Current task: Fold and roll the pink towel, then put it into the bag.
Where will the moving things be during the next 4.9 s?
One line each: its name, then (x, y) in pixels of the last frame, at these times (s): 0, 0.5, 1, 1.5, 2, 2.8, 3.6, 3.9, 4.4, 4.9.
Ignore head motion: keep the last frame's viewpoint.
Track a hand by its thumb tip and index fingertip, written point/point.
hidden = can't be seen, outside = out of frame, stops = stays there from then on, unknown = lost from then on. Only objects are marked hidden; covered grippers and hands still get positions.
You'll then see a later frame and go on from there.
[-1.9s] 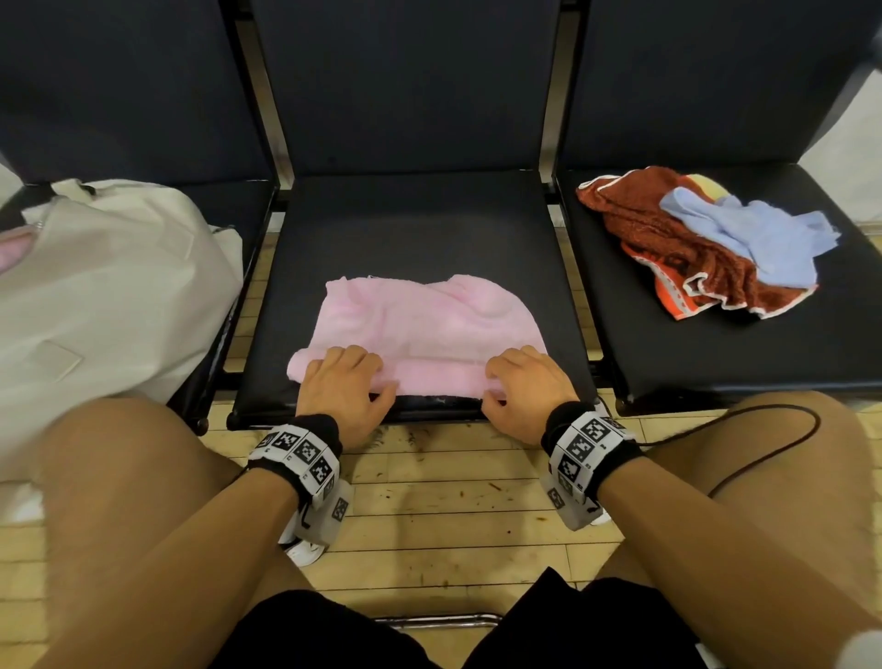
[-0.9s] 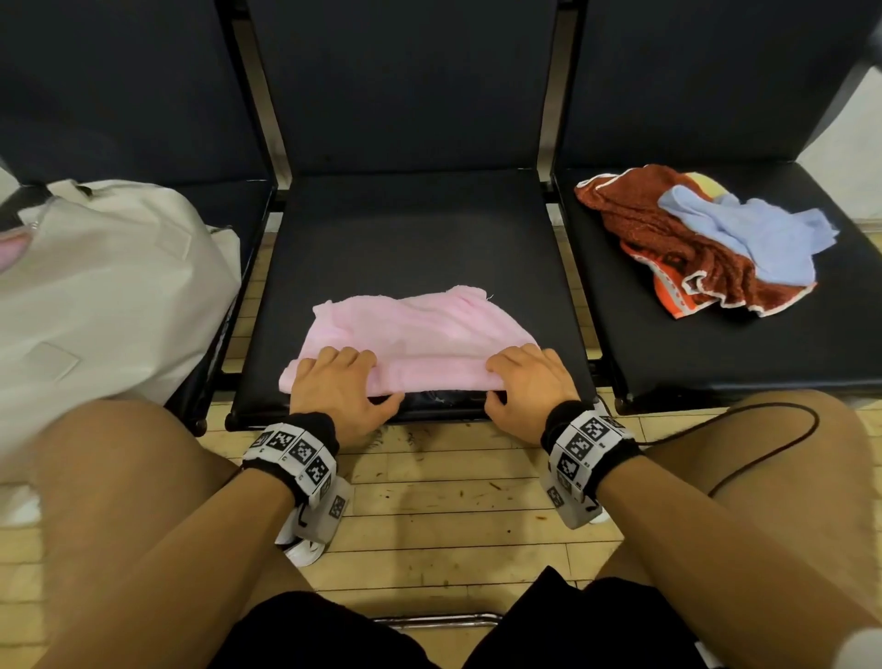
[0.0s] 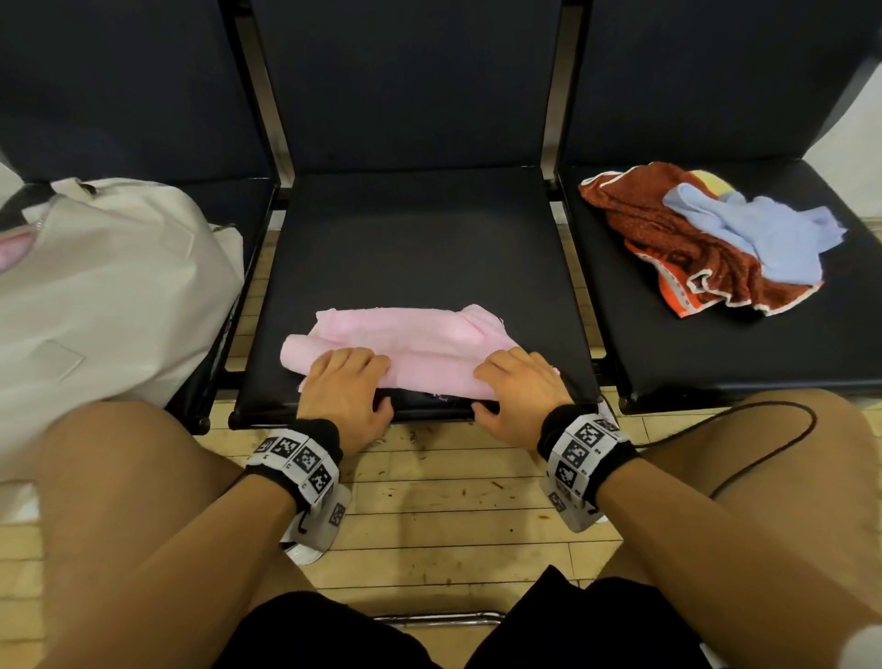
pink towel: (418, 355) (419, 369) (417, 363) (424, 376) (423, 189) (424, 340) (424, 329) (424, 357) (426, 362) (429, 380)
left hand: (386, 399)/(384, 368) (365, 379)/(364, 360) (390, 379)/(380, 367) (345, 369)/(345, 360) (287, 199)/(290, 174) (337, 389)/(332, 362) (375, 364)/(373, 333) (367, 364)/(366, 357) (396, 373)/(386, 360) (386, 377)/(381, 353)
right hand: (480, 398)/(479, 381) (514, 374)/(510, 372) (481, 388)/(483, 372) (508, 353)/(520, 348) (562, 183)/(558, 153) (511, 365)/(516, 355) (488, 363)/(478, 336) (497, 353)/(492, 351) (468, 387)/(473, 370) (484, 369)/(488, 363)

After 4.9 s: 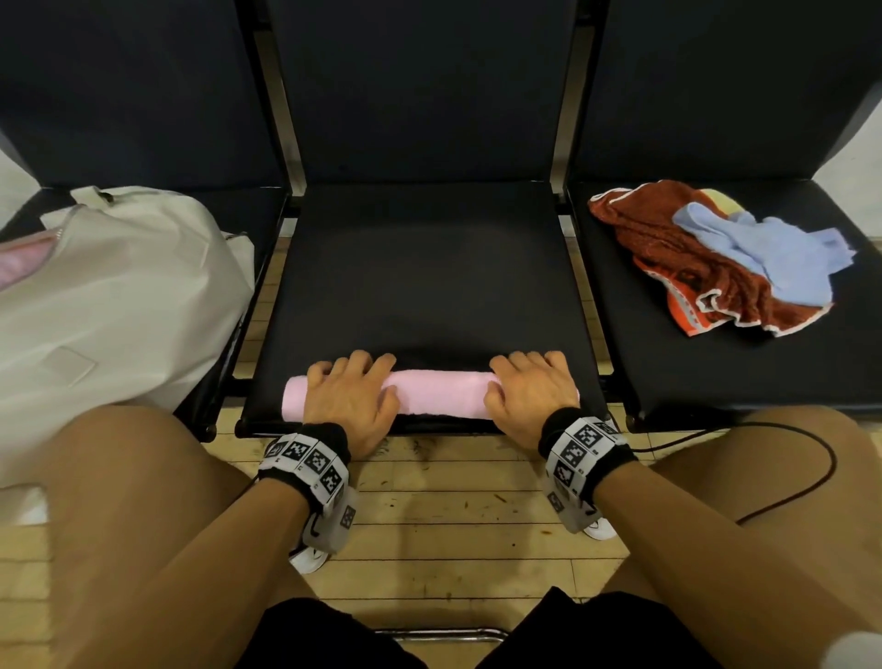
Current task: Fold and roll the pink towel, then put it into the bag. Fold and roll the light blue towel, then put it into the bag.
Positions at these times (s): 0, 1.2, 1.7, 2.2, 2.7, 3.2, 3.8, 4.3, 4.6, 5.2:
pink towel: (436, 393) (373, 297) (94, 160) outside outside outside outside outside stops
cream tote bag: (121, 312) (121, 312) (121, 312) (121, 312) (121, 312) (121, 312) (132, 369) (88, 350) (115, 343) (127, 303)
left hand: (394, 389)/(389, 364) (333, 318)/(332, 278) (100, 219)/(86, 172) (2, 284)/(5, 259) (15, 354)/outside (24, 326)/outside (77, 322)/(56, 324) outside (5, 230)/outside (445, 145)/(422, 107)
right hand: (491, 384)/(496, 377) (469, 312)/(420, 270) (260, 177)/(174, 130) (52, 179)/outside outside (74, 280)/(94, 260) (74, 298)/(93, 305) (18, 213)/(4, 225) (32, 202)/outside (467, 180)/(468, 116)

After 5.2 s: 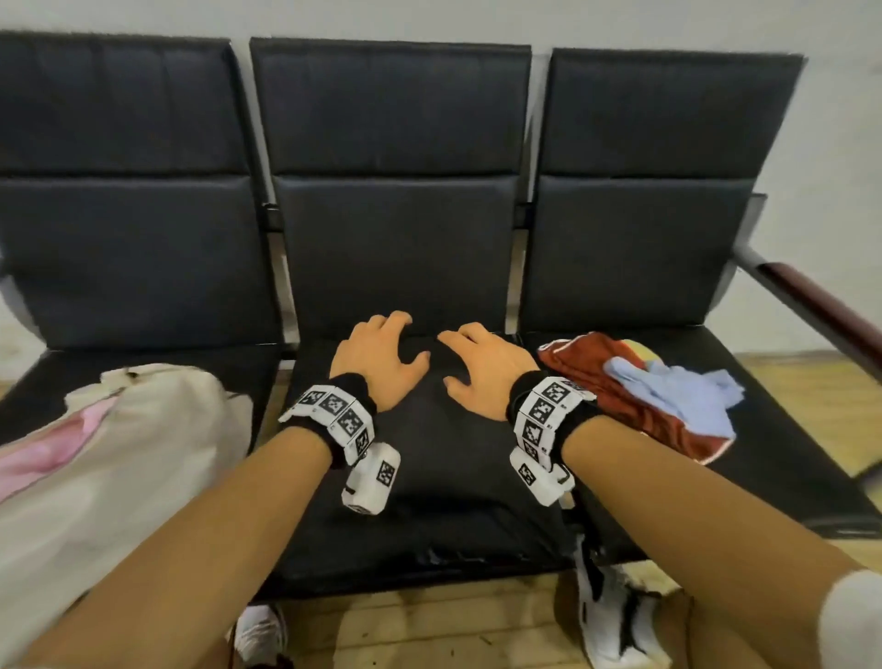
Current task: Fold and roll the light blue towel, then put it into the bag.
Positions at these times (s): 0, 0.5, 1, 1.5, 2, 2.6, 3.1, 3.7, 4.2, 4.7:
light blue towel: (675, 392) (675, 392) (687, 391) (620, 387) (383, 316) (418, 305) (206, 307) (358, 336) (385, 354) (364, 244)
left hand: (427, 353)/(409, 322) (514, 393)/(503, 360) (515, 398)/(505, 368) (490, 372)/(490, 369) (381, 299)/(375, 267) (337, 235)/(308, 230) (54, 132)/(65, 140) (178, 171)/(197, 175) (254, 236)/(277, 228) (202, 87)/(205, 61)
right hand: (444, 378)/(442, 329) (593, 411)/(602, 393) (617, 401)/(627, 396) (495, 363)/(490, 357) (387, 337)/(376, 269) (386, 229)/(373, 225) (266, 194)/(266, 199) (436, 240)/(465, 244) (519, 226)/(515, 238) (499, 46)/(488, 41)

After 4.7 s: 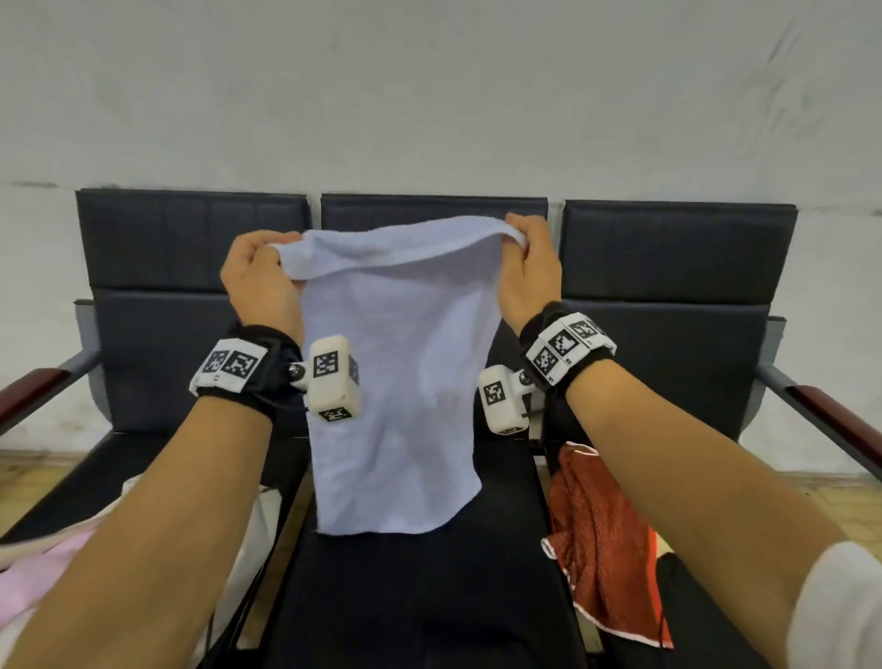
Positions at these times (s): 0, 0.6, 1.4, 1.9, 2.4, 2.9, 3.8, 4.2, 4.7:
light blue towel: (397, 372) (424, 517) (414, 581) (415, 580) (412, 579) (413, 596) (414, 588) (418, 603) (417, 600)
left hand: (288, 263)/(293, 249) (347, 501)/(345, 507) (306, 657)/(295, 656) outside/(361, 665) outside (355, 668)/(359, 643) outside/(360, 668) (353, 668)/(359, 644) outside
right hand: (512, 234)/(504, 227) (515, 531)/(511, 543) (506, 661)/(518, 642) outside/(476, 657) (496, 665)/(487, 666) outside/(489, 657) (497, 664)/(488, 660) outside/(483, 660) (492, 668)/(479, 658)

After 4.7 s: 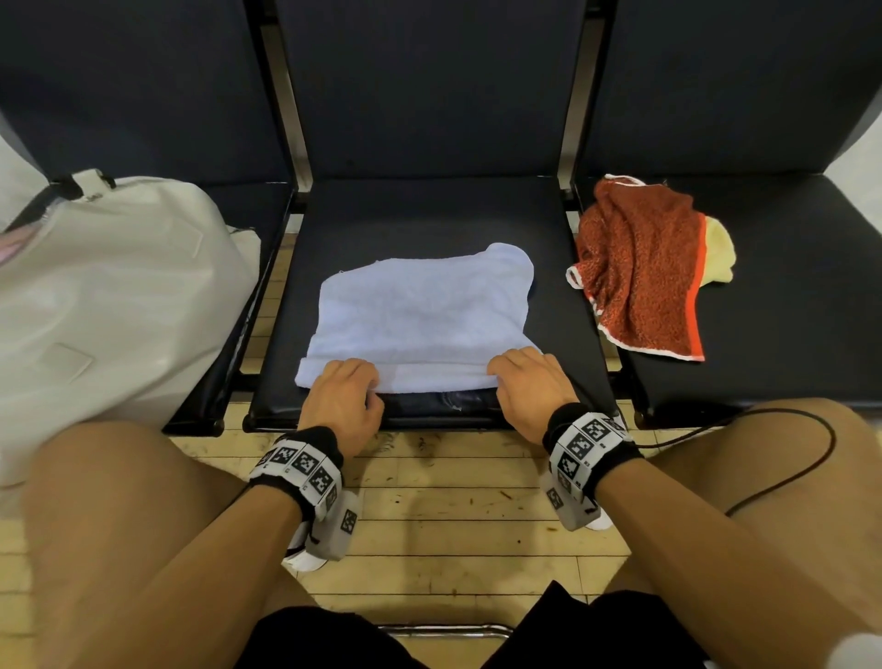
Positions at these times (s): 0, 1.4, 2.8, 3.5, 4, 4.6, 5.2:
light blue towel: (423, 324) (428, 333) (434, 343) (434, 349) (435, 355) (435, 364) (435, 391)
left hand: (371, 395)/(374, 392) (387, 396)/(379, 383) (384, 396)/(371, 382) (363, 390)/(376, 372) (364, 383)/(369, 371) (389, 391)/(384, 379) (379, 380)/(379, 368)
right hand: (505, 381)/(492, 375) (495, 404)/(491, 385) (504, 392)/(498, 383) (518, 383)/(504, 374) (515, 374)/(499, 366) (492, 390)/(492, 387) (506, 381)/(498, 373)

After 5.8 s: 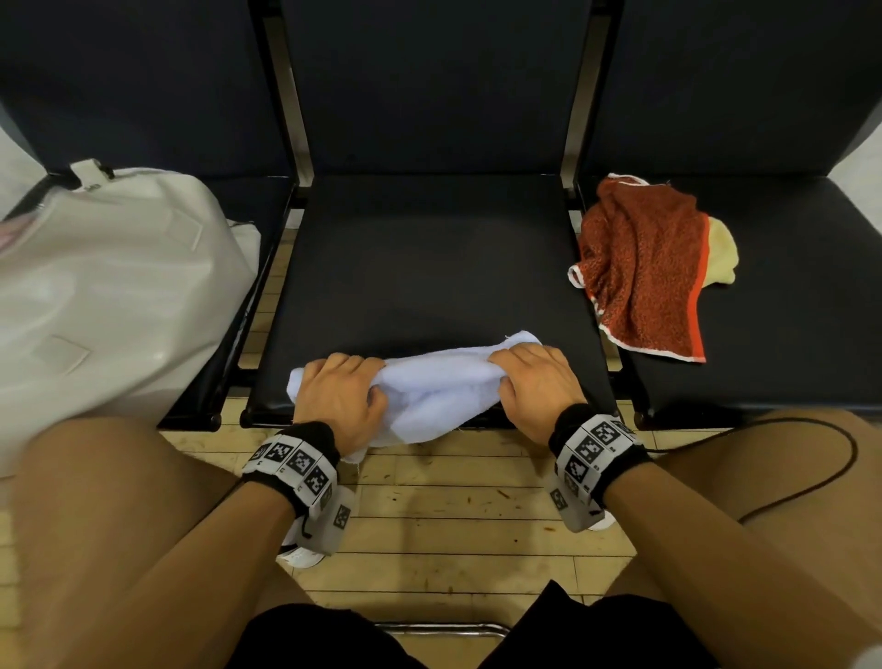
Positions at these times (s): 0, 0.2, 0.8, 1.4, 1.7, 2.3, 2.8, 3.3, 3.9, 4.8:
light blue towel: (434, 390) (436, 405) (437, 407) (435, 409) (437, 403) (440, 408) (440, 401) (441, 401) (441, 394) (443, 389)
left hand: (379, 386)/(381, 371) (378, 384)/(380, 366) (377, 377)/(376, 364) (363, 387)/(369, 372) (364, 378)/(372, 361) (379, 374)/(377, 364) (405, 391)/(386, 372) (382, 381)/(377, 353) (383, 377)/(384, 358) (394, 378)/(387, 360)
right hand: (504, 383)/(495, 369) (506, 375)/(502, 377) (498, 384)/(499, 384) (503, 380)/(498, 367) (521, 389)/(500, 377) (501, 375)/(499, 373) (492, 396)/(487, 365) (505, 377)/(509, 366) (500, 374)/(494, 363) (494, 384)/(487, 357)

